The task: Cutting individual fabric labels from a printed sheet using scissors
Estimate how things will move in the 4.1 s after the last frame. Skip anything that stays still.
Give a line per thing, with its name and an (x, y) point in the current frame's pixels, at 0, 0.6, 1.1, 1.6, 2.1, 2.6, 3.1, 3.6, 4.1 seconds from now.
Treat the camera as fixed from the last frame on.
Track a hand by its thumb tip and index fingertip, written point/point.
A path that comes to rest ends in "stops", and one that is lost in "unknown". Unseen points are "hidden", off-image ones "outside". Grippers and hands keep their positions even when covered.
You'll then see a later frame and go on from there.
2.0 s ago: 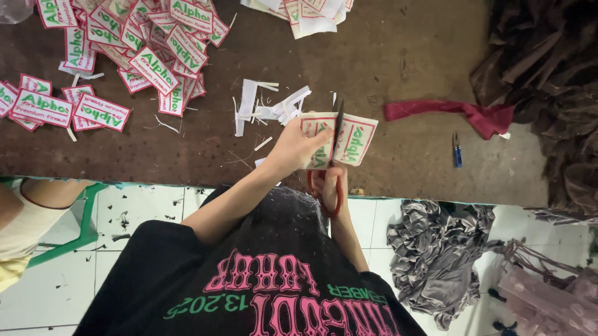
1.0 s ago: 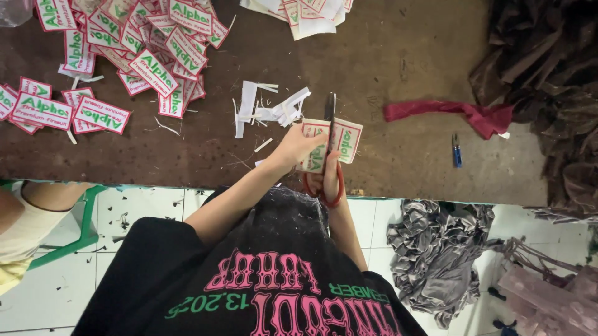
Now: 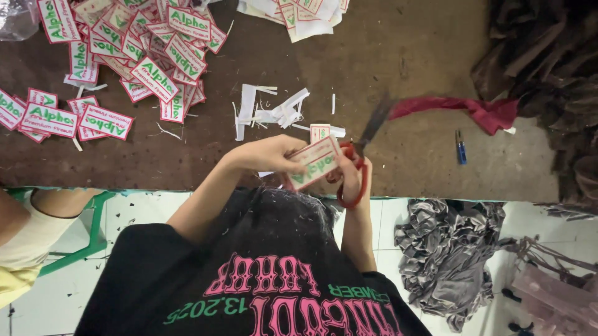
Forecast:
red-handled scissors: (360, 147) (366, 148) (338, 167) (332, 171) (333, 169) (333, 169) (334, 171) (338, 170) (340, 171)
red-bordered Alpha fabric label: (313, 162) (313, 151) (296, 126) (295, 128) (296, 127) (294, 130) (294, 135) (302, 143) (306, 148)
left hand: (306, 171)/(313, 167) (336, 171)/(339, 164) (320, 140)/(326, 120) (318, 140)/(320, 123) (326, 137)/(325, 128) (332, 133)/(328, 130) (332, 148)/(328, 136) (339, 151)/(336, 139) (343, 157)/(340, 143)
right hand: (336, 154)/(332, 158) (338, 150)/(331, 148) (352, 185)/(313, 179) (345, 198)/(311, 186) (348, 198)/(314, 190) (346, 198)/(311, 187) (348, 201)/(315, 193) (352, 197)/(322, 197) (353, 195)/(325, 199)

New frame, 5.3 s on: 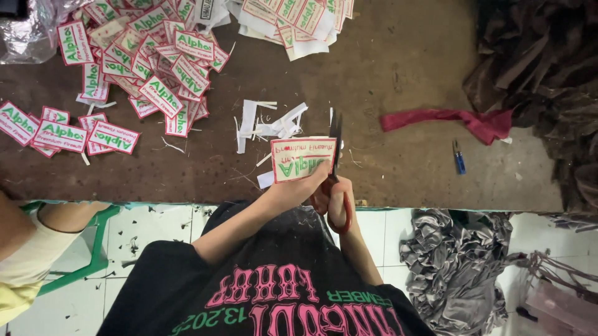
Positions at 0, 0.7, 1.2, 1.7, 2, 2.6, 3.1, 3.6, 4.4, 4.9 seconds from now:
red-handled scissors: (334, 173) (336, 176) (338, 173) (340, 172) (342, 176) (340, 186) (337, 188) (337, 188) (340, 182) (339, 181)
red-bordered Alpha fabric label: (304, 159) (302, 156) (302, 157) (304, 158) (306, 155) (310, 126) (312, 127) (311, 126) (316, 131) (316, 142)
left hand: (340, 171)/(338, 154) (338, 174)/(337, 156) (338, 176)/(339, 157) (336, 176)/(336, 155) (315, 150)/(322, 135) (323, 152)/(318, 165) (328, 150)/(327, 158) (333, 156)/(332, 152) (334, 156)/(337, 153) (331, 148)/(332, 138)
right hand: (345, 183)/(319, 208) (355, 195)/(313, 187) (356, 187)/(326, 207) (361, 185)/(331, 204) (355, 189)/(323, 194) (360, 210)/(322, 202) (356, 216)/(320, 207) (351, 214)/(322, 208) (348, 206)/(324, 205) (347, 206)/(320, 200)

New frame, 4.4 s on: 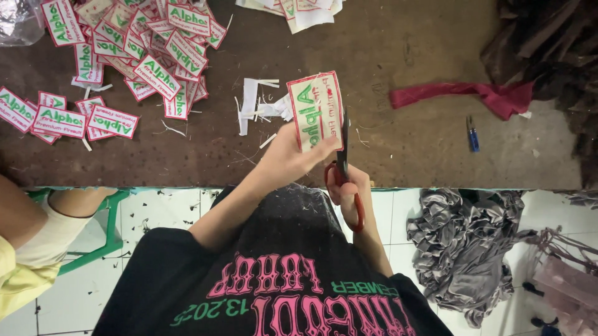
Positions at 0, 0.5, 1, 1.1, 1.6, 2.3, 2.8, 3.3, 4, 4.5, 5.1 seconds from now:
red-handled scissors: (343, 166) (342, 164) (344, 164) (344, 163) (342, 162) (343, 159) (343, 160) (344, 157) (360, 149) (336, 162) (348, 161)
red-bordered Alpha fabric label: (316, 112) (317, 123) (323, 133) (322, 132) (320, 140) (324, 148) (323, 147) (324, 148) (308, 130) (321, 128) (182, 31)
left hand: (336, 139)/(339, 135) (333, 129)/(334, 118) (338, 138)/(339, 125) (338, 136)/(339, 124) (334, 123)/(330, 122) (337, 136)/(333, 133) (334, 130)/(332, 130) (334, 133)/(333, 133) (318, 132)/(325, 130) (319, 144)/(330, 160) (230, 117)/(198, 81)
right hand: (351, 192)/(327, 189) (351, 191)/(323, 184) (354, 187)/(326, 187) (350, 183)/(329, 192) (347, 181)/(323, 184) (340, 178)/(325, 187) (356, 189)/(318, 183) (345, 176)/(328, 186) (369, 150)/(327, 166) (332, 163)/(318, 174) (342, 167)/(329, 177)

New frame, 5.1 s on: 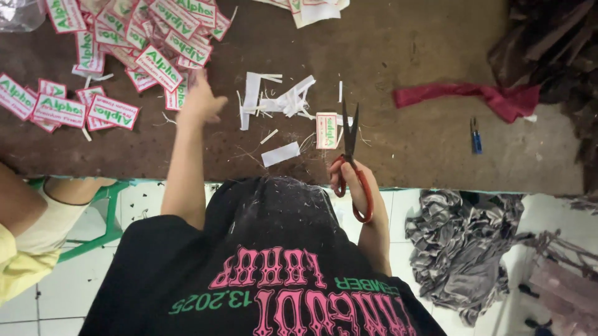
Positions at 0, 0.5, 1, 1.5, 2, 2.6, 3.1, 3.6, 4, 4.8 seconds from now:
red-handled scissors: (349, 157) (371, 164) (369, 165) (375, 162) (398, 153) (402, 147) (359, 162) (350, 166) stops
red-bordered Alpha fabric label: (326, 131) (330, 117) (328, 122) (345, 106) (372, 150) (366, 153) (347, 115) (312, 106) (323, 109) (329, 119)
left hand: (231, 107)/(199, 69) (329, 147)/(326, 122) (325, 145)/(328, 125) (330, 103)/(331, 99) (337, 152)/(340, 142) (356, 163)/(363, 141) (345, 118)/(352, 108) (350, 129)/(346, 113) (352, 137)/(351, 119) (343, 138)/(342, 120)
right hand: (343, 162)/(330, 171) (364, 168)/(347, 178) (361, 168)/(347, 179) (368, 166)/(351, 173) (367, 150)/(370, 153) (368, 144)/(369, 143) (362, 169)/(336, 177) (348, 193)/(329, 173) (354, 192)/(331, 178) (356, 194)/(327, 184)

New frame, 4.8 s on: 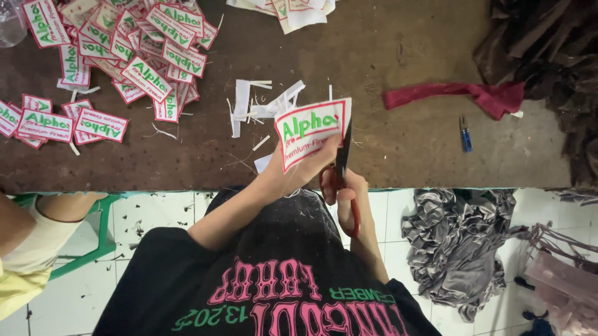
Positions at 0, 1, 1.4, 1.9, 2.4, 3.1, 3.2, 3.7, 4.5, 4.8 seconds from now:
red-bordered Alpha fabric label: (313, 131) (313, 150) (316, 157) (305, 125) (308, 118) (311, 121) (310, 121) (308, 123) stops
left hand: (334, 144)/(333, 127) (340, 154)/(339, 166) (334, 175)/(335, 154) (315, 138)/(317, 144) (325, 142)/(320, 147) (326, 146)/(323, 147) (327, 147)/(325, 147) (323, 149)/(321, 146) (323, 136)/(324, 128) (319, 139)/(321, 131)
right hand: (349, 199)/(321, 191) (348, 193)/(321, 194) (352, 190)/(329, 197) (343, 175)/(327, 187) (356, 198)/(327, 191) (354, 194)/(325, 195) (355, 195)/(324, 196) (349, 196)/(324, 198) (346, 197)/(320, 192) (337, 195)/(322, 196)

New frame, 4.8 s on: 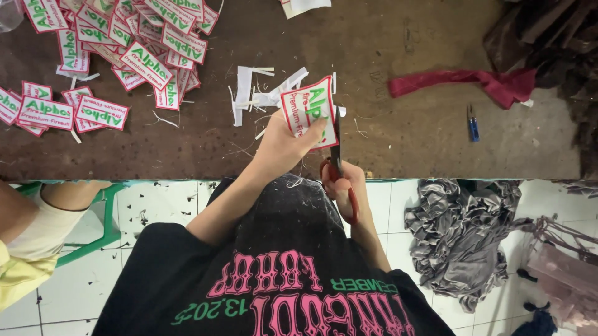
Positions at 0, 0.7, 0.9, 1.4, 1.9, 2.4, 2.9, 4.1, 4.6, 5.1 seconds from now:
red-handled scissors: (337, 160) (339, 156) (341, 158) (342, 158) (342, 159) (344, 157) (344, 156) (350, 153) (382, 140) (382, 151)
red-bordered Alpha fabric label: (310, 114) (315, 121) (318, 121) (320, 123) (319, 129) (322, 134) (324, 138) (328, 147) (338, 139) (341, 165)
left hand: (321, 128)/(323, 119) (324, 113)/(323, 105) (327, 114)/(326, 108) (330, 115)/(328, 111) (329, 123)/(330, 117) (330, 128)/(331, 121) (336, 126)/(330, 126) (343, 137)/(332, 141) (327, 124)/(328, 129) (341, 181)/(341, 157)
right hand: (339, 185)/(323, 186) (341, 175)/(327, 175) (351, 186)/(321, 178) (350, 185)/(323, 183) (341, 180)/(328, 184) (339, 179)/(323, 182) (352, 184)/(325, 181) (357, 166)/(332, 190) (354, 144)/(352, 143) (367, 160)/(365, 156)

